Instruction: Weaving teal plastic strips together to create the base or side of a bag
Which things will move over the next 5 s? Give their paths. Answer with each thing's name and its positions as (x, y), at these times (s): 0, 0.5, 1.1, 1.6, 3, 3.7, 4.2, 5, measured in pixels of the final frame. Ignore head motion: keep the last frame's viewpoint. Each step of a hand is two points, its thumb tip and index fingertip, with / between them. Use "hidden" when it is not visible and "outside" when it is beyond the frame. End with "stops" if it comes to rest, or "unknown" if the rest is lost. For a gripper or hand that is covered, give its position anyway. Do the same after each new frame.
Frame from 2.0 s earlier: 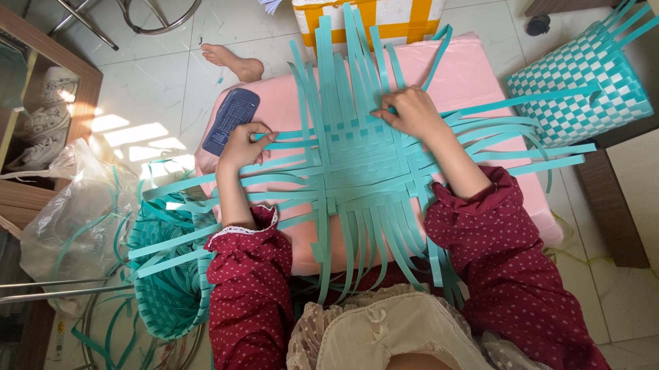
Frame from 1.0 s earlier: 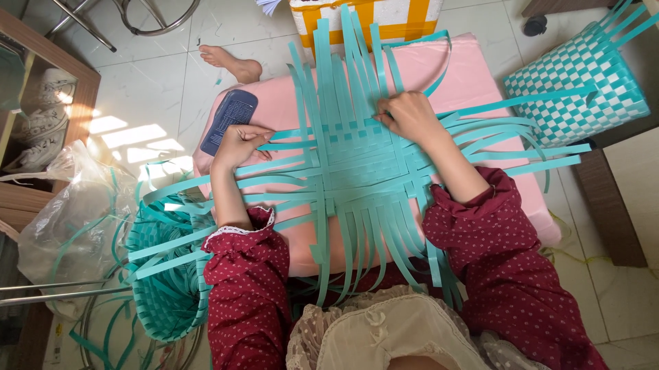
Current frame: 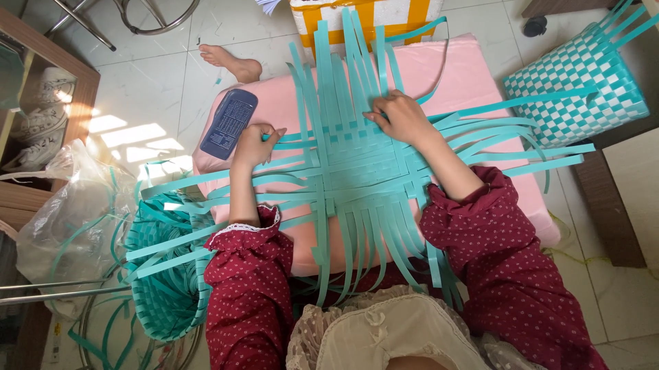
dark teal plastic strip: (391, 115) (391, 115) (391, 115) (392, 116) (389, 115) (386, 98) (364, 80) (369, 86)
left hand: (280, 133)/(278, 145) (278, 136)/(280, 143) (268, 136)/(272, 139) (265, 135)/(272, 136) (345, 125)/(352, 111) (372, 133)/(372, 115) (361, 117)/(357, 120) (359, 117)/(356, 120)
right hand: (367, 116)/(381, 118) (367, 118)/(382, 122) (368, 119)/(382, 122) (368, 120)/(382, 123) (371, 122)/(382, 121) (392, 105)/(383, 92) (362, 99)/(369, 101) (371, 115)/(370, 98)

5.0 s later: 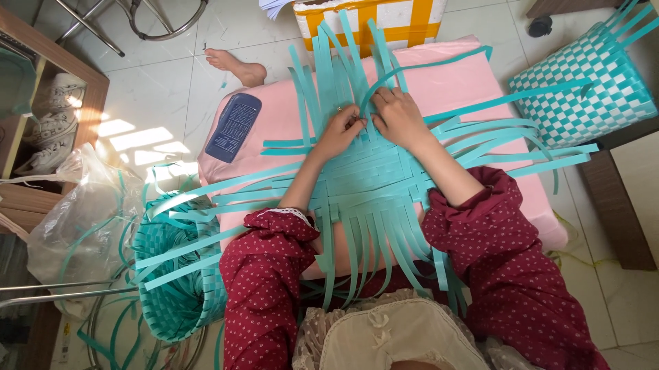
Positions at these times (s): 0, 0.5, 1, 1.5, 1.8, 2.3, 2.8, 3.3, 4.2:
dark teal plastic strip: (373, 88) (372, 89) (359, 82) (382, 82) (403, 84) (390, 88) (386, 91) (385, 88) (381, 75)
left hand: (363, 119)/(360, 122) (362, 119)/(360, 122) (362, 120)/(361, 124) (368, 124)/(366, 118) (370, 127)/(361, 102) (374, 127)/(373, 115) (372, 127)/(374, 113) stops
right hand: (374, 117)/(374, 100) (371, 117)/(370, 92) (382, 125)/(384, 115) (381, 113)/(371, 104) (385, 104)/(383, 99) (383, 125)/(370, 116) (398, 102)/(396, 83) (386, 100)/(400, 100) (386, 117)/(390, 114)

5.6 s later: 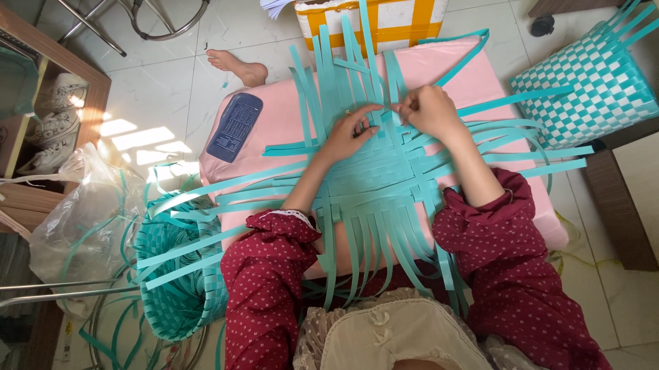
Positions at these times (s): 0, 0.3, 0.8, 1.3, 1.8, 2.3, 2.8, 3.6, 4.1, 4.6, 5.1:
left hand: (374, 130)/(381, 107) (380, 134)/(382, 106) (379, 134)/(382, 108) (374, 135)/(382, 108) (379, 136)/(382, 111) (378, 132)/(381, 109) (379, 135)/(378, 105) (373, 129)/(377, 110) (374, 129)/(377, 112) (371, 132)/(378, 112) (365, 120)/(373, 110)
right hand: (398, 112)/(405, 119) (389, 117)/(397, 124) (384, 119)/(390, 128) (375, 130)/(380, 138) (381, 175)/(373, 172) (357, 232)/(342, 223) (404, 103)/(407, 86) (414, 108)/(420, 110) (409, 108)/(412, 92) (417, 100)/(420, 64) (454, 48)/(498, 14)

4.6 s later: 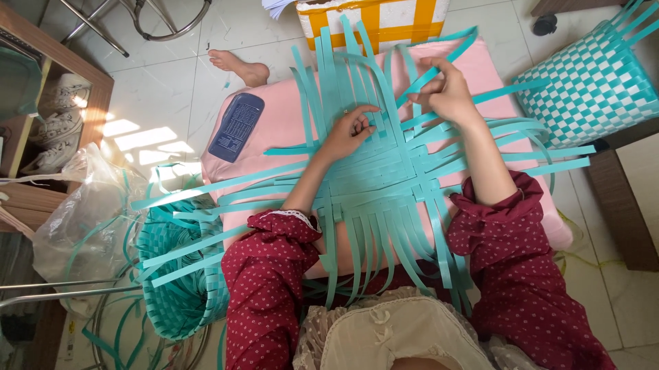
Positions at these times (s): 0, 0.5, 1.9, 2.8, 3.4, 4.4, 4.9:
dark teal plastic strip: (407, 96) (408, 102) (404, 120) stops
left hand: (372, 131)/(379, 112) (366, 119)/(374, 110) (296, 137)/(291, 143) (310, 147)/(307, 119) (305, 160)/(302, 136) (306, 166)/(319, 149) (312, 163)/(302, 136)
right hand: (418, 99)/(421, 63) (455, 47)/(499, 12) (409, 113)/(413, 104) (400, 123)/(396, 100) (399, 133)/(396, 115) (426, 114)/(422, 103) (394, 140)/(393, 113)

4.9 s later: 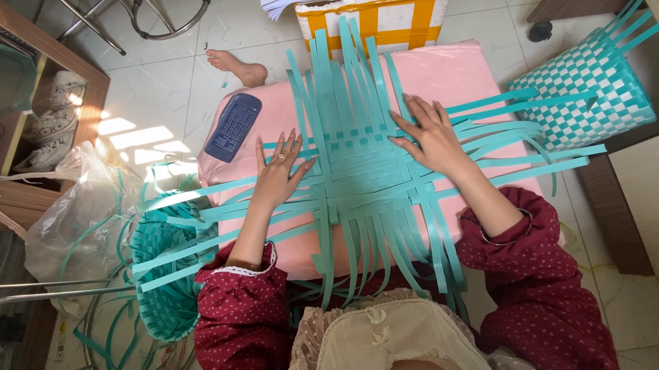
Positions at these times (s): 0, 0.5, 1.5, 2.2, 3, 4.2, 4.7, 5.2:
left hand: (311, 163)/(302, 135) (309, 164)/(298, 140) (325, 161)/(314, 138) (355, 173)/(340, 136) (355, 171)/(335, 134) (355, 172)/(335, 137) (355, 173)/(328, 132) (356, 173)/(329, 138)
right hand: (393, 140)/(392, 114) (390, 140)/(395, 118) (358, 157)/(367, 125) (357, 160)/(362, 128) (355, 159)/(364, 125) (369, 155)/(379, 128) stops

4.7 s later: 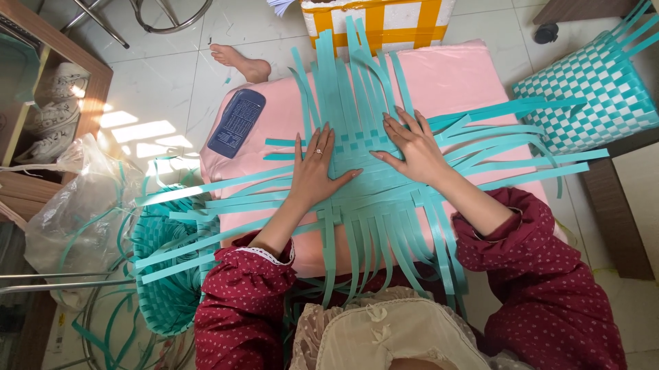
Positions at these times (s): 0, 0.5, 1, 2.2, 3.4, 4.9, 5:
left hand: (359, 172)/(333, 130) (360, 171)/(334, 136) (359, 171)/(333, 134) (322, 150)/(312, 126) (325, 151)/(310, 126) (313, 235)/(288, 208) (319, 235)/(298, 208)
right hand: (373, 154)/(383, 122) (374, 154)/(383, 126) (375, 147)/(384, 122) (417, 114)/(416, 101) (412, 120)/(410, 106) (505, 201)/(510, 187) (476, 218)/(481, 193)

